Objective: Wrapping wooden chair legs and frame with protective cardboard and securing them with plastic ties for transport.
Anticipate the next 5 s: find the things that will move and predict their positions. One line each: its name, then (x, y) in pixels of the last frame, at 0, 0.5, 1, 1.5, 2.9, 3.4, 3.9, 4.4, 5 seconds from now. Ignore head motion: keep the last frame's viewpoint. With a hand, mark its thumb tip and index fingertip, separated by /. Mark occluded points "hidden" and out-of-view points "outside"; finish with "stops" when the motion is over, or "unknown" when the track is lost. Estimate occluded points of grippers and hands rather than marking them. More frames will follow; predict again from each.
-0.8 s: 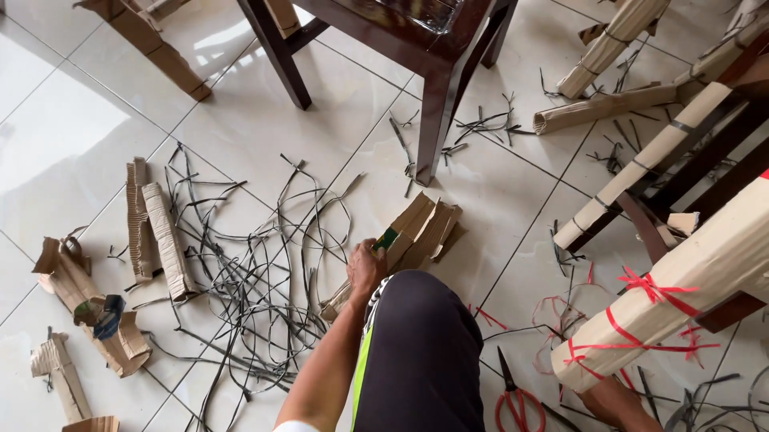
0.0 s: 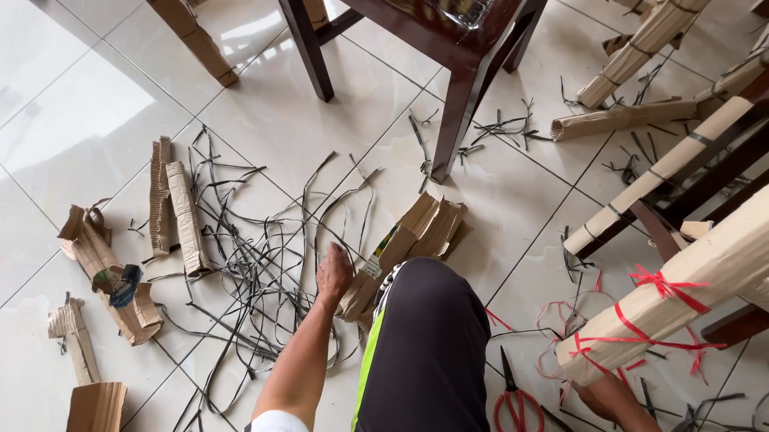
dark grey plastic tie strip: (340, 244) (416, 291) (608, 412) (604, 346) outside outside outside outside (712, 333)
left hand: (339, 251)/(342, 257) (456, 247)/(468, 241) (617, 412)/(631, 408) (543, 221)/(544, 208) outside outside outside outside outside/(753, 284)
right hand: (574, 373)/(570, 371) (556, 394)/(575, 406) outside/(580, 389) outside outside outside outside (752, 336)/(735, 333) (758, 313)/(761, 320)

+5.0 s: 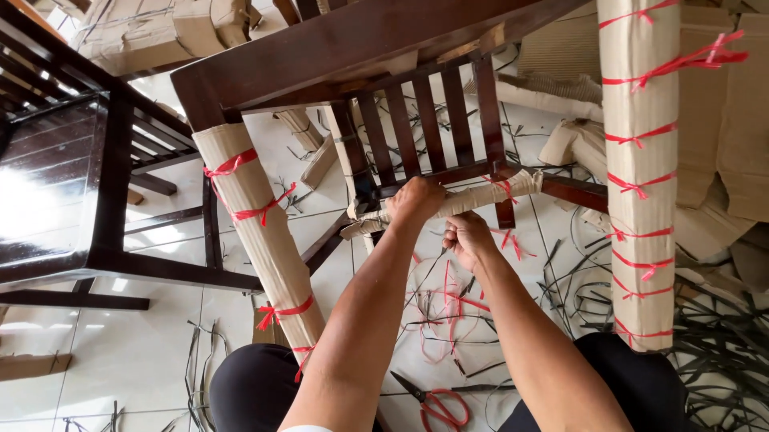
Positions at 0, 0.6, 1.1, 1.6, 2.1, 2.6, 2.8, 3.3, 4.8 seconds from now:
dark grey plastic tie strip: (441, 250) (441, 235) (435, 256) (438, 215) (438, 226) (426, 216) stops
left hand: (438, 190)/(437, 194) (426, 196)/(428, 199) (434, 207)/(443, 207) (445, 227)/(447, 218) (436, 236)/(430, 217) (424, 220)/(423, 213) (420, 228)/(412, 225) (432, 225)/(433, 222) (431, 227)/(426, 204)
right hand: (444, 215)/(450, 217) (444, 224)/(439, 230) (433, 274)/(429, 269) (443, 202)/(450, 217) (447, 203)/(444, 208) (437, 216)/(432, 200) (439, 230)/(430, 204) (437, 245)/(424, 204) (440, 228)/(436, 225)

